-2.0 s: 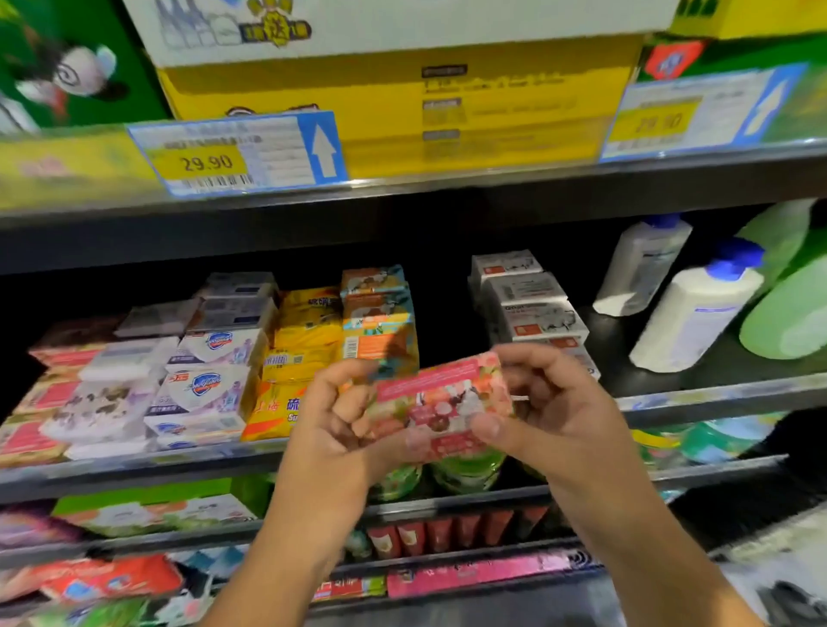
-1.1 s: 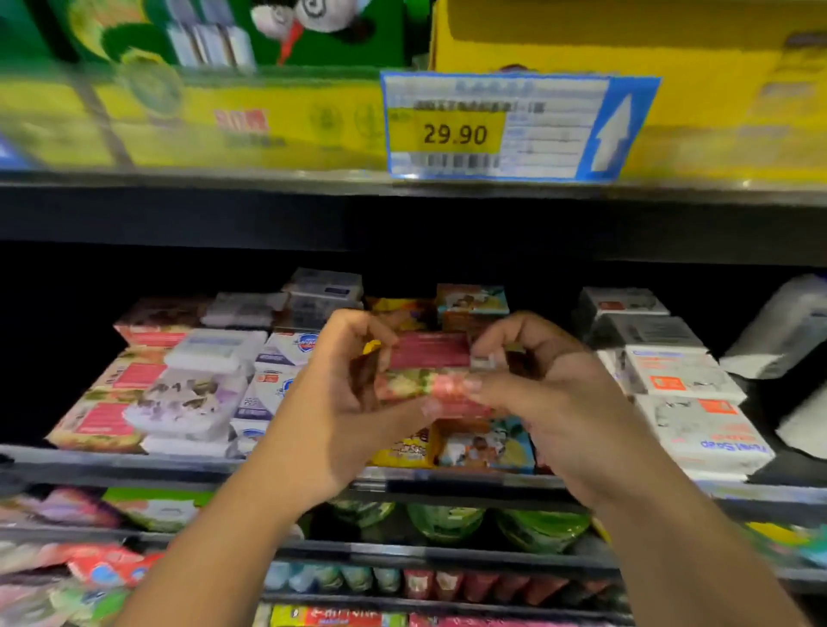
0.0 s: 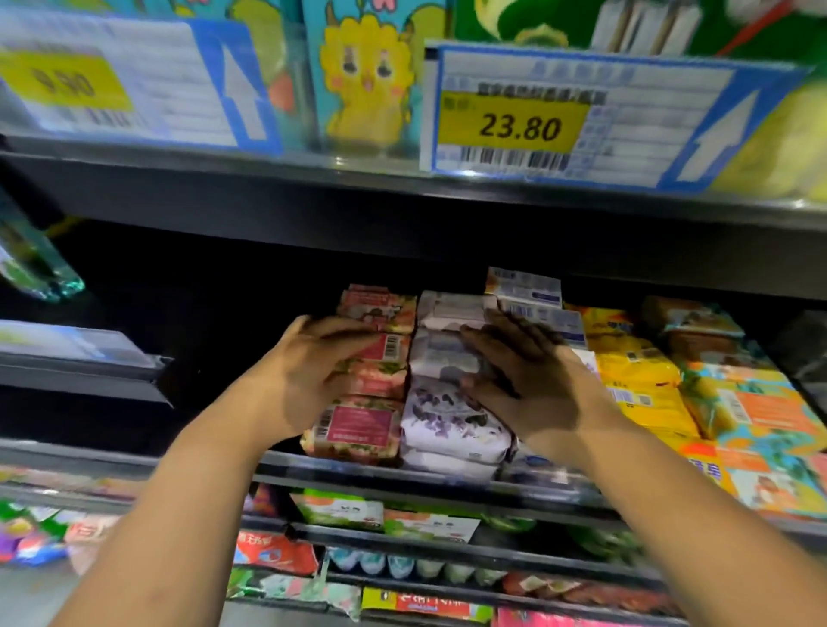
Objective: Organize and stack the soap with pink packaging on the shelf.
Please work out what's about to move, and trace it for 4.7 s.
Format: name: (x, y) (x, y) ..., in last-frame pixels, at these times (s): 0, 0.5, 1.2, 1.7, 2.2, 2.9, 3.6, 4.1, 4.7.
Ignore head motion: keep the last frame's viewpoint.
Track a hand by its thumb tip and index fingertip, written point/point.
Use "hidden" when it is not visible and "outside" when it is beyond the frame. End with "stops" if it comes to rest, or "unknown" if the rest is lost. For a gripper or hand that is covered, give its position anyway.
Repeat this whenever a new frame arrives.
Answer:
left hand: (346, 381)/(365, 349) (440, 393)/(449, 364) outside/(756, 408) outside/(794, 356) outside/(773, 349) outside outside outside outside
right hand: (469, 376)/(457, 325) (466, 384)/(465, 334) outside outside outside outside outside outside outside

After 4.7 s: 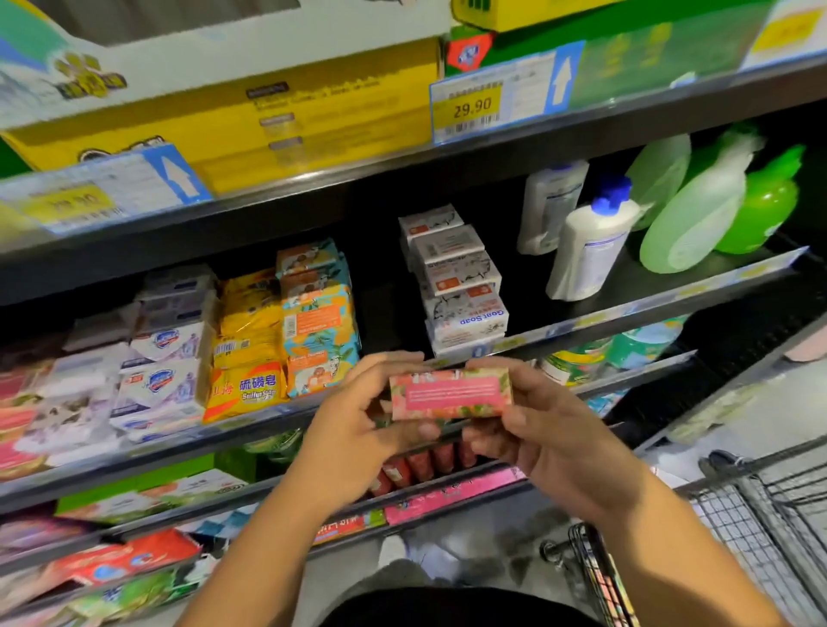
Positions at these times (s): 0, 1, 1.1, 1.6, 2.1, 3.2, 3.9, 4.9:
pink goat soap box: (451, 394) (453, 418) (441, 412) (436, 435) (435, 464) (400, 404) (397, 341) (406, 345)
left hand: (441, 424)/(434, 367) (433, 462)/(431, 385) (430, 441)/(416, 374) (459, 466)/(412, 372) (454, 522)/(408, 404) (411, 424)/(394, 366) (399, 358)/(383, 307) (412, 350)/(402, 315)
right hand: (506, 408)/(467, 374) (485, 400)/(469, 367) (477, 484)/(460, 369) (429, 495)/(432, 402) (438, 502)/(449, 392) (413, 403)/(408, 367) (436, 339)/(426, 300) (456, 304)/(439, 269)

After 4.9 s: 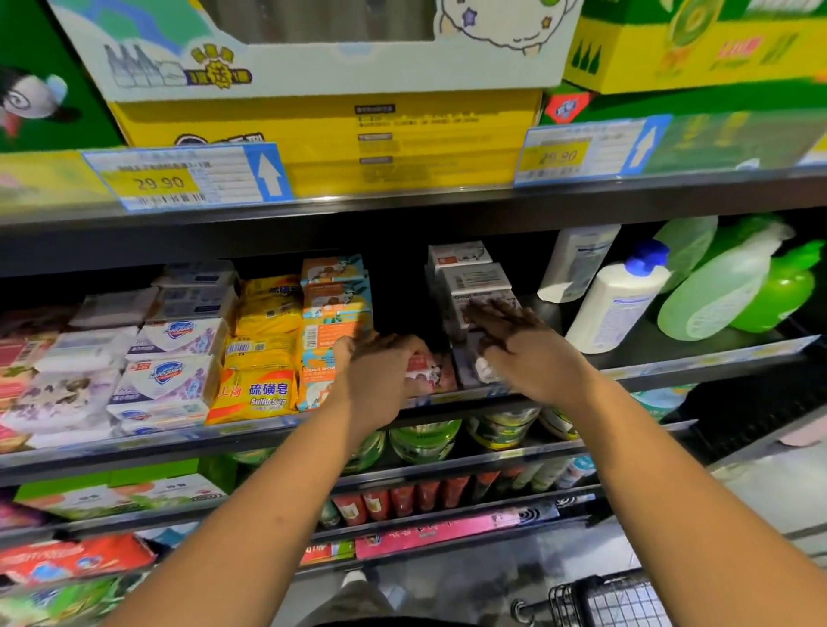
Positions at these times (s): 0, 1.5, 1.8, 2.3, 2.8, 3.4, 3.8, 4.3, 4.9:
pink goat soap box: (18, 356) (18, 356) (18, 356) outside outside (105, 319) (334, 290) (420, 329) (411, 339)
pink goat soap box: (36, 321) (36, 321) (36, 321) (28, 326) (20, 319) (253, 315) (442, 314) (502, 316) (418, 296)
left hand: (431, 379)/(425, 342) outside (19, 385)/(17, 343) outside outside (119, 359)/(99, 304) (338, 323)/(315, 268) (413, 350)/(406, 301) (378, 319)/(357, 307)
right hand: (481, 340)/(467, 303) (102, 379)/(114, 343) (25, 368)/(48, 332) (15, 351)/(34, 310) (23, 342)/(34, 294) (245, 351)/(277, 304) (442, 344)/(460, 290) (504, 342)/(529, 292) (427, 313)/(433, 261)

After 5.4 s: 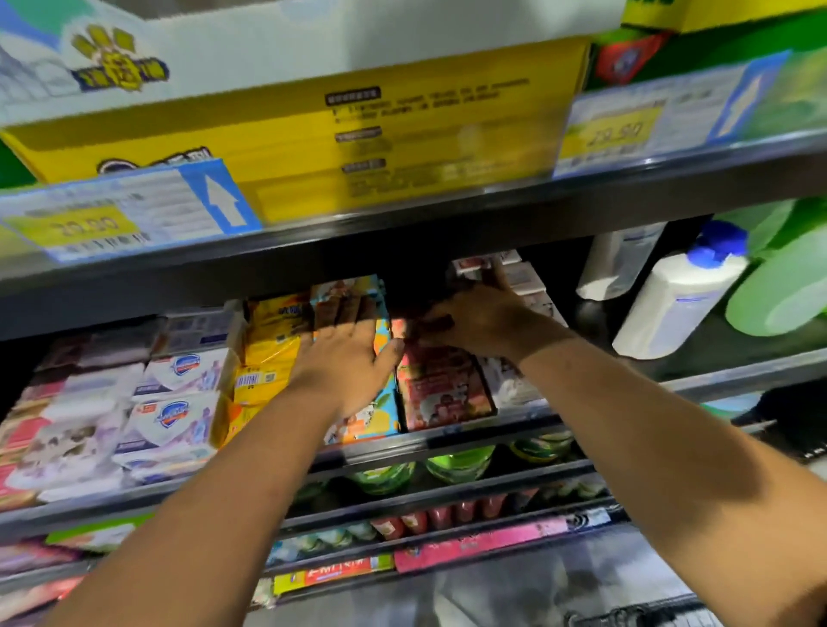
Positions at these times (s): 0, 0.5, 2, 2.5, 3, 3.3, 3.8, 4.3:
pink goat soap box: hidden hidden (40, 360) (72, 347) (71, 347) (12, 323) (61, 375) (53, 382)
left hand: (396, 341)/(370, 326) (380, 320)/(384, 329) (64, 439)/(51, 400) (36, 429)/(12, 392) (28, 429)/(8, 393) (47, 427)/(28, 394) (54, 426)/(27, 388) (70, 399)/(33, 355)
right hand: (415, 334)/(416, 315) (415, 332)/(419, 299) (39, 372)/(16, 336) (83, 381)/(96, 347) (71, 374)/(77, 345) outside (31, 374)/(65, 352) (29, 420)/(53, 349)

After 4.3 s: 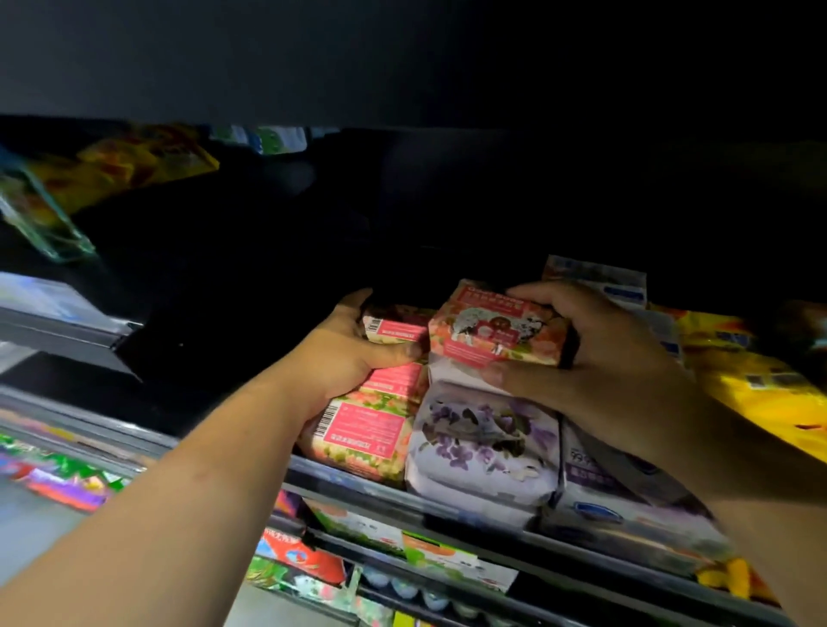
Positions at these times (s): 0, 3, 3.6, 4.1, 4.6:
pink goat soap box: (499, 334) outside outside outside hidden
pink goat soap box: (395, 328) hidden hidden hidden outside
right hand: (494, 382)/(497, 287) outside outside outside outside

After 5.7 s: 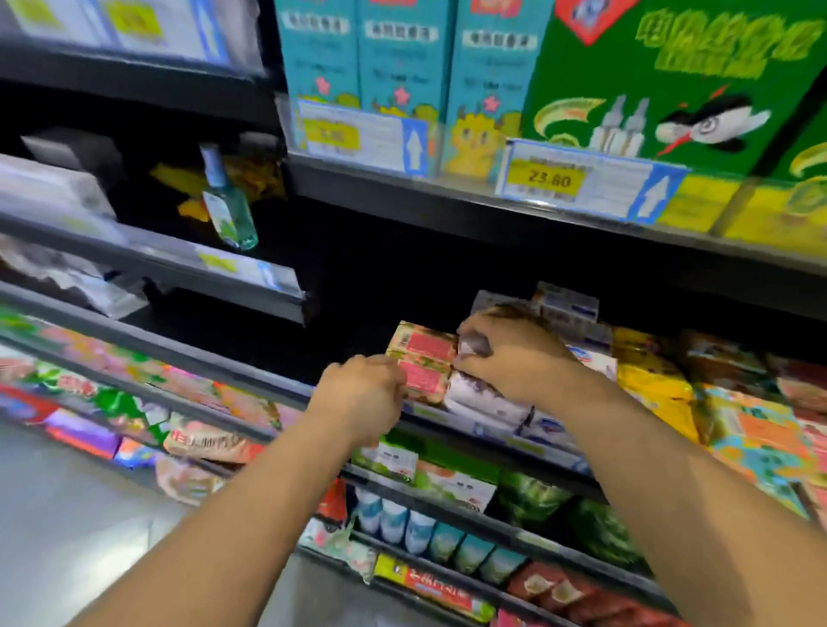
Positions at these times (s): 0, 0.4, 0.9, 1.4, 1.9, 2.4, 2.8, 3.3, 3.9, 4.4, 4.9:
pink goat soap box: (424, 344) (410, 342) (413, 340) (409, 330) (485, 349) (488, 352) (487, 353) (501, 356) outside outside outside
pink goat soap box: (421, 379) (421, 379) (421, 379) (421, 379) (421, 379) (420, 378) (427, 368) (427, 311) (708, 371) outside outside
left hand: (401, 383)/(400, 381) (385, 390)/(392, 378) (380, 393)/(391, 378) (386, 391)/(390, 381) (412, 385)/(400, 382) (419, 388)/(405, 364) (423, 388)/(419, 342) (439, 330)/(417, 296) (732, 402)/(703, 332) outside outside
right hand: (455, 355)/(456, 328) (438, 364)/(416, 326) (434, 376)/(429, 310) (417, 341)/(423, 315) (496, 338)/(510, 323) (474, 368)/(492, 333) (473, 369)/(491, 333) (496, 378)/(521, 325) outside outside outside

